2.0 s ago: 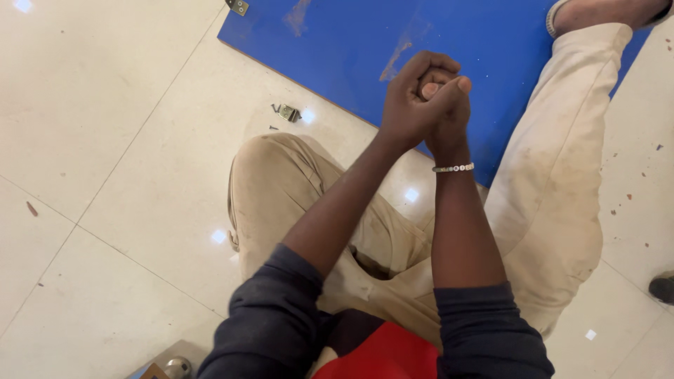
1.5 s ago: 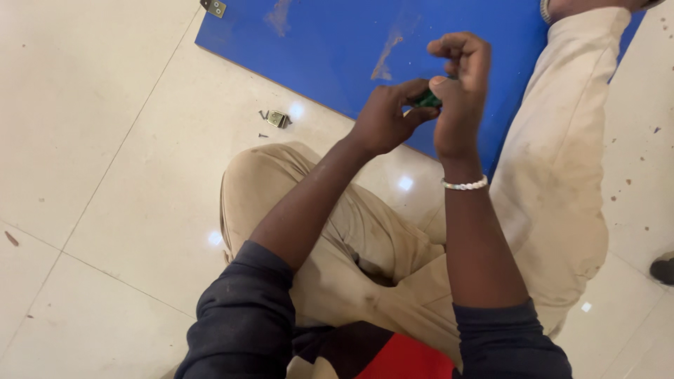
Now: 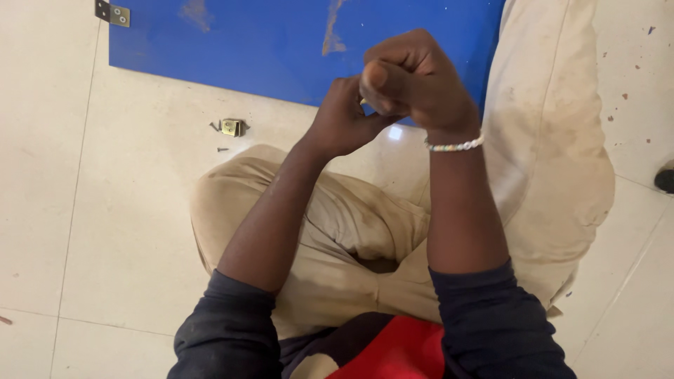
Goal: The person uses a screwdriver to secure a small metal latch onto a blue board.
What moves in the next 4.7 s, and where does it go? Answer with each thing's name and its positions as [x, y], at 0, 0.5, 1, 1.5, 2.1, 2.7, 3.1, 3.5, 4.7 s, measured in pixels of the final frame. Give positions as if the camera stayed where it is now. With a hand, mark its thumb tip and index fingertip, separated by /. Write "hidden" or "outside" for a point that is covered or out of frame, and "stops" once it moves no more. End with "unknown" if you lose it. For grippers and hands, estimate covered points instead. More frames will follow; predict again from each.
green-handled screwdriver with yellow shaft: [366, 99] [395, 88] [392, 83] [393, 88] [398, 87] [388, 93] hidden hidden hidden
left hand: [401, 113]/[395, 97] [410, 136]/[398, 119] [432, 135]/[422, 136] [419, 112]/[412, 108] [412, 130]/[404, 129] [446, 170]/[402, 111] [433, 136]/[358, 83] [436, 165]/[372, 88] [389, 93]/[380, 88]
right hand: [380, 71]/[398, 104] [411, 18]/[414, 52] [401, 25]/[406, 58] [379, 29]/[398, 61] [403, 12]/[413, 51] [376, 27]/[391, 60] [360, 32]/[376, 65] [407, 22]/[405, 59] [422, 20]/[413, 70]

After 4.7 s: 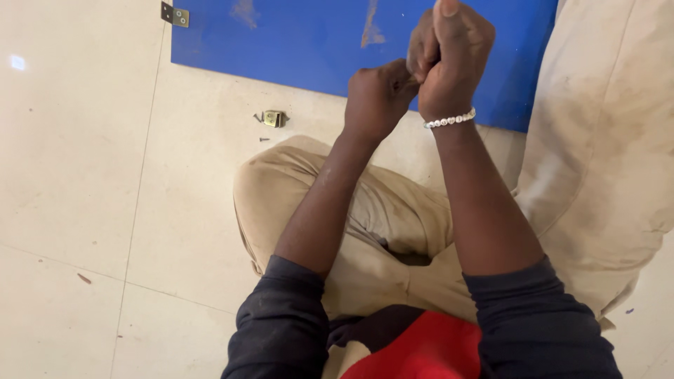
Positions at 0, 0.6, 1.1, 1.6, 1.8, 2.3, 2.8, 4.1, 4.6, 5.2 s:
green-handled screwdriver with yellow shaft: hidden [414, 77] [397, 84] [416, 79] [426, 71] [429, 51] [420, 88] hidden [427, 87] [418, 80]
left hand: [418, 80]/[408, 75] [416, 76]/[399, 75] [417, 82]/[410, 70] [425, 86]/[407, 77] [423, 81]/[409, 80] [413, 84]/[417, 72] [428, 106]/[439, 78] [480, 99]/[461, 76] [420, 94]/[424, 81] [415, 90]/[414, 81]
right hand: [451, 3]/[441, 57] [440, 4]/[426, 49] [411, 19]/[429, 69] [454, 13]/[442, 76] [443, 11]/[429, 64] [421, 49]/[414, 39] [396, 65]/[438, 72] [404, 52]/[409, 32] [513, 15]/[468, 76] outside/[451, 64]

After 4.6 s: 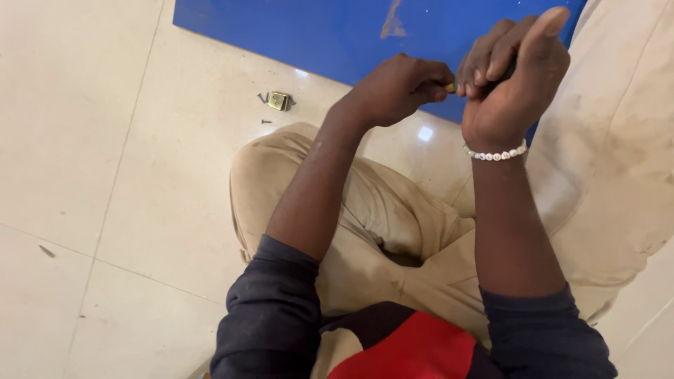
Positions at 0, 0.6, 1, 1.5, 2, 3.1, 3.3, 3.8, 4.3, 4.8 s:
green-handled screwdriver with yellow shaft: [454, 87] [446, 79] [437, 88] [443, 80] [442, 77] [461, 86] [462, 78] [463, 60] [442, 64] [448, 63]
left hand: [442, 94]/[448, 82] [438, 90]/[438, 81] [429, 93]/[435, 80] [433, 95]/[431, 81] [433, 93]/[441, 52] [457, 78]/[474, 1] [459, 71]/outside [465, 76]/[487, 41] [466, 72]/[450, 36] [471, 63]/[444, 40]
right hand: [560, 27]/[499, 82] [539, 4]/[484, 68] [499, 24]/[465, 85] [496, 25]/[470, 79] [483, 20]/[458, 83] [509, 32]/[472, 83] [488, 27]/[466, 56] [493, 12]/[488, 5] [438, 61]/[441, 39] [446, 59]/[445, 33]

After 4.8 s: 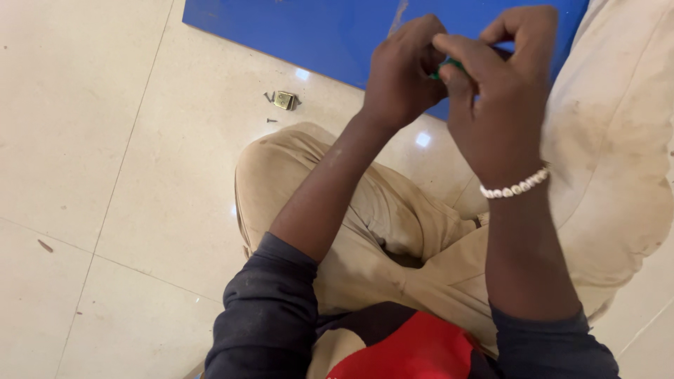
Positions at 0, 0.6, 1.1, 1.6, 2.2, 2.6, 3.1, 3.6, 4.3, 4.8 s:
green-handled screwdriver with yellow shaft: [442, 71] [441, 80] [447, 81] hidden hidden hidden [450, 89] [463, 81] [461, 79] [456, 78]
left hand: [464, 71]/[439, 49] [471, 85]/[445, 53] [446, 104]/[457, 75] [471, 118]/[475, 76] [499, 130]/[481, 83] [488, 131]/[478, 71] [448, 101]/[447, 70] [435, 99]/[437, 86] [435, 95]/[431, 85] [438, 104]/[419, 80]
right hand: [441, 67]/[440, 42] [427, 103]/[422, 65] [426, 78]/[465, 67] [402, 64]/[419, 8] [425, 39]/outside [429, 24]/outside [473, 33]/[463, 26] [583, 3]/[509, 71] [528, 11]/[499, 69] [553, 21]/[502, 65]

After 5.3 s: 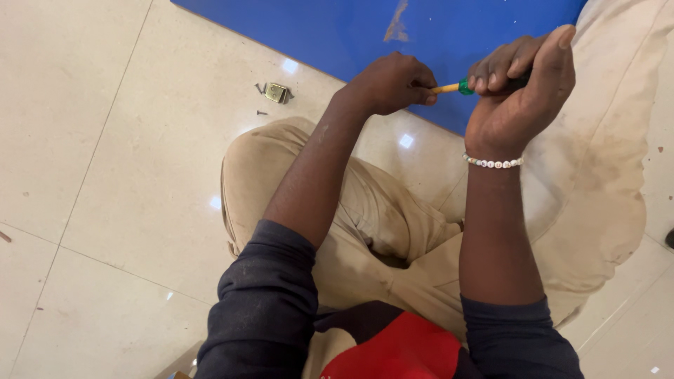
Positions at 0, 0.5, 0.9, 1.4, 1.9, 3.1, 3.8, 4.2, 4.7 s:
green-handled screwdriver with yellow shaft: [463, 86] [458, 90] [449, 98] [457, 88] [459, 89] [465, 91] [457, 89] [469, 83] [457, 79]
left hand: [434, 101]/[433, 92] [430, 106]/[426, 92] [434, 110]/[437, 87] [440, 110]/[428, 85] [450, 103]/[446, 90] [467, 112]/[484, 82] [473, 112]/[465, 81] [424, 93]/[435, 86] [451, 91]/[457, 77]
right hand: [573, 43]/[518, 87] [543, 48]/[503, 107] [497, 73]/[487, 110] [466, 91]/[487, 93] [464, 85]/[496, 53] [485, 100]/[482, 92] [459, 110]/[475, 56] [484, 78]/[494, 66] [466, 69]/[489, 51]

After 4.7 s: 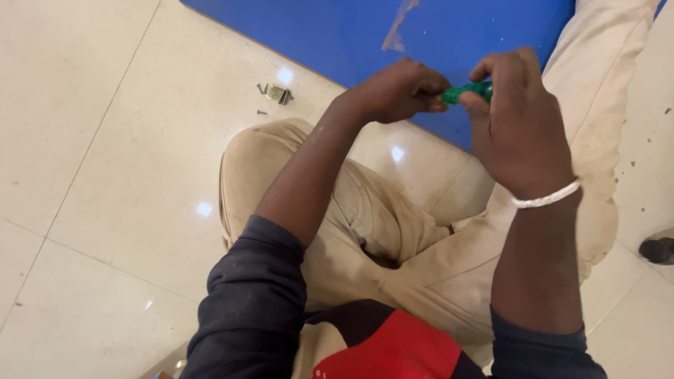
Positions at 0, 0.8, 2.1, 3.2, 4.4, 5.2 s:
green-handled screwdriver with yellow shaft: [451, 96] [452, 97] [438, 81] [444, 85] [444, 87] [440, 78]
left hand: [443, 108]/[449, 95] [435, 107]/[446, 94] [426, 99]/[425, 88] [442, 111]/[442, 79] [456, 109]/[452, 71] [458, 89]/[452, 35]
right hand: [463, 86]/[484, 71] [467, 107]/[480, 73] [450, 80]/[459, 55] [527, 28]/[486, 88] [457, 72]/[457, 56] [447, 63]/[447, 55]

